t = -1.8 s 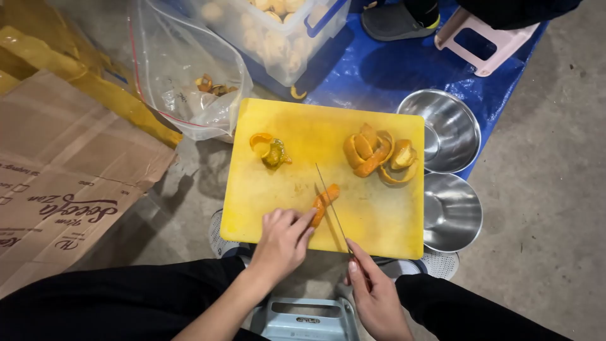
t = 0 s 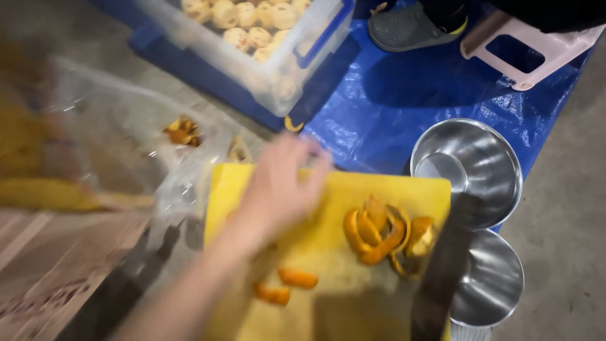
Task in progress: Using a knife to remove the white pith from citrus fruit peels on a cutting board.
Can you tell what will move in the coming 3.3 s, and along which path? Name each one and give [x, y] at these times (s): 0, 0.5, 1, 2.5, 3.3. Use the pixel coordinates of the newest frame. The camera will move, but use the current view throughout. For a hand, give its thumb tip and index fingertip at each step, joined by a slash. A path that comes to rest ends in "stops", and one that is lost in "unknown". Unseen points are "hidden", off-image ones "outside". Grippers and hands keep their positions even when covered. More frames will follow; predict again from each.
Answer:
knife with red handle: hidden hidden [471, 286] [342, 315] [338, 304]
narrow orange peel strip: [294, 125] [283, 166] [268, 222] [328, 271] [330, 269]
left hand: [324, 164]/[319, 164] [272, 107]/[269, 104] [284, 232]/[284, 226] [319, 271]/[307, 275] [318, 270]/[310, 275]

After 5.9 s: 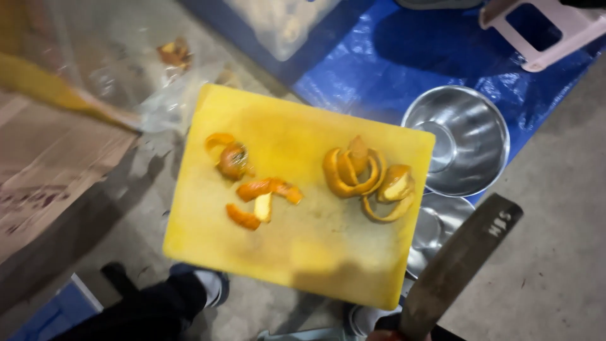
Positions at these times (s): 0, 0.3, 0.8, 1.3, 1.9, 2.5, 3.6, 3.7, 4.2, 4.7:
knife with red handle: hidden hidden hidden [466, 286] [447, 266] [477, 264] [313, 328] [311, 326] [305, 315] [353, 338]
yellow cutting board: [298, 196] [298, 196] [298, 196] [298, 196] [280, 223] [262, 224] stops
short orange peel strip: [242, 217] [242, 217] [242, 217] [242, 217] [242, 217] [242, 217] [242, 217] [242, 217] [242, 217] [207, 251]
curved orange peel strip: [386, 214] [386, 214] [386, 214] [386, 214] [386, 214] [386, 214] [296, 245] [296, 244] [287, 259] [298, 274]

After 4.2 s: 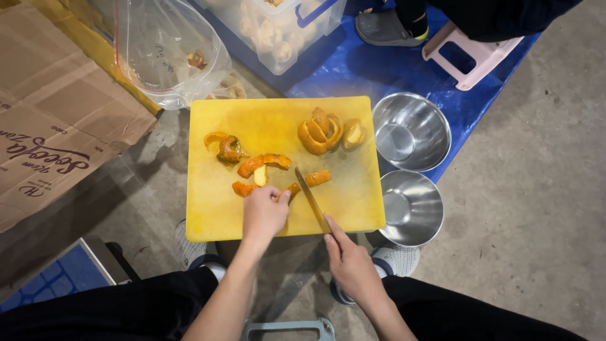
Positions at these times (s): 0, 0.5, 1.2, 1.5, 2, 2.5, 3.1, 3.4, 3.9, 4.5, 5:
knife with red handle: [320, 216] [358, 201] [362, 183] [387, 177] [412, 185] [388, 183] [327, 178] [327, 174] [353, 209] [334, 233] [327, 221]
curled orange peel with pale pith: [353, 134] [353, 134] [353, 134] [353, 134] [358, 131] [348, 205] [315, 207] [314, 204] [321, 207] [319, 207] [309, 207]
short orange peel strip: [243, 189] [240, 189] [245, 171] [248, 161] [248, 161] hidden hidden hidden hidden hidden hidden
curved orange peel strip: [305, 184] [318, 178] [262, 145] [264, 143] stops
left hand: [286, 190]/[281, 207] [327, 188]/[267, 150] [276, 140]/[245, 124] [316, 136]/[304, 120] [352, 122]/[349, 129] [352, 205]/[350, 196] [304, 206]/[306, 201] [306, 206]/[310, 194] [324, 216]/[321, 207] [318, 212]/[316, 210] [287, 203]/[298, 190]
right hand: [328, 238]/[326, 215] [360, 229]/[360, 199] [368, 225]/[369, 193] [389, 220]/[394, 185] [410, 217]/[415, 184] [349, 206]/[365, 203] [349, 205]/[349, 218] [348, 208]/[346, 216] [357, 226]/[356, 234] [343, 268]/[339, 246] [336, 242]/[332, 220]

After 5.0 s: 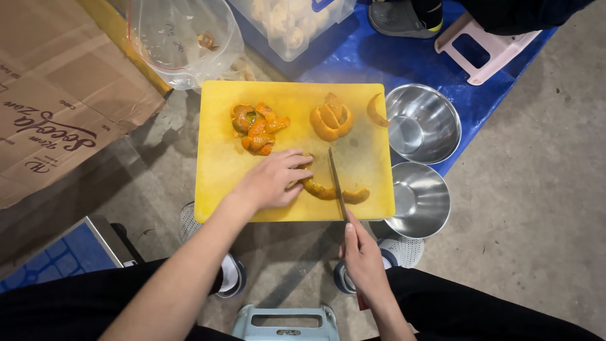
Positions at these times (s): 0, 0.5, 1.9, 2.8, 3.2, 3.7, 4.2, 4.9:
knife with red handle: [342, 207] [333, 206] [318, 198] [420, 181] [424, 181] [401, 176] [350, 186] [334, 192]
curled orange peel with pale pith: [324, 191] [311, 173] [294, 179] [279, 167] [272, 162] stops
crescent-shaped orange peel strip: [376, 111] [376, 111] [376, 111] [376, 111] [376, 111] [375, 127] [317, 162] [316, 163]
left hand: [301, 187]/[312, 174] [306, 188]/[307, 172] [299, 180]/[298, 180] [343, 170]/[337, 159] [356, 136]/[367, 114] [386, 128]/[381, 131] [318, 169]/[311, 163] [303, 168]/[305, 165]
right hand: [351, 227]/[346, 206] [341, 233]/[339, 211] [329, 221]/[326, 208] [425, 209]/[421, 182] [431, 210]/[429, 183] [408, 195]/[404, 176] [355, 202]/[352, 188] [339, 203]/[339, 187]

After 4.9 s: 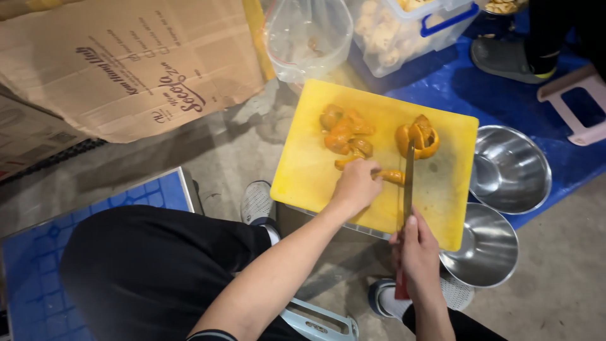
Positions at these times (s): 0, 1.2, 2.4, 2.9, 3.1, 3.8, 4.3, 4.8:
knife with red handle: [408, 207] [399, 212] [398, 199] [458, 197] [463, 200] [469, 198] [463, 199] [451, 208]
crescent-shaped orange peel strip: [391, 176] [398, 178] [398, 179] [406, 178] hidden hidden hidden hidden
small orange peel piece: [422, 124] [422, 124] [422, 124] [422, 124] [422, 124] [427, 131] [430, 136] [396, 192]
left hand: [380, 176]/[381, 174] [385, 181]/[384, 174] [383, 180]/[381, 175] [409, 190]/[415, 182] [387, 162]/[385, 160] [438, 137]/[429, 136] [447, 127]/[443, 130] [400, 188]/[395, 189]
right hand: [413, 217]/[413, 203] [407, 231]/[402, 219] [402, 218]/[398, 204] [459, 216]/[459, 198] [468, 218]/[466, 199] [471, 219]/[469, 200] [466, 219]/[464, 203] [455, 228]/[454, 211]

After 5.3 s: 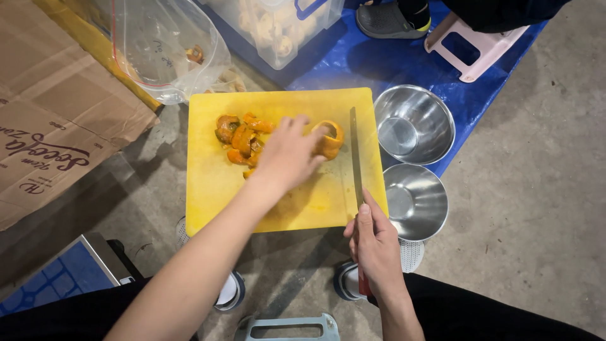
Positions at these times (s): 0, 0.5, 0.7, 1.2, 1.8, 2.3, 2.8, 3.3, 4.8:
knife with red handle: [359, 186] [395, 180] [383, 169] [368, 173] [368, 179] [345, 173] [360, 213] [355, 215] [378, 180]
large coiled orange peel: [327, 139] [362, 160] [342, 163] [332, 185] [338, 190] [325, 191] [316, 180] [308, 177] [307, 167]
left hand: [318, 157]/[318, 134] [351, 150]/[343, 150] [335, 160]/[337, 158] [326, 189]/[323, 204] [338, 199]/[327, 187] [318, 210]/[307, 202] [310, 192]/[304, 173] [309, 193]/[296, 162] [340, 177]/[318, 174]
right hand: [364, 208]/[364, 188] [356, 189]/[400, 177] [348, 185]/[388, 166] [335, 192]/[367, 169] [341, 196]/[371, 181] [327, 197]/[352, 187] [372, 243]/[370, 223] [382, 248]/[379, 232] [394, 215]/[390, 200]

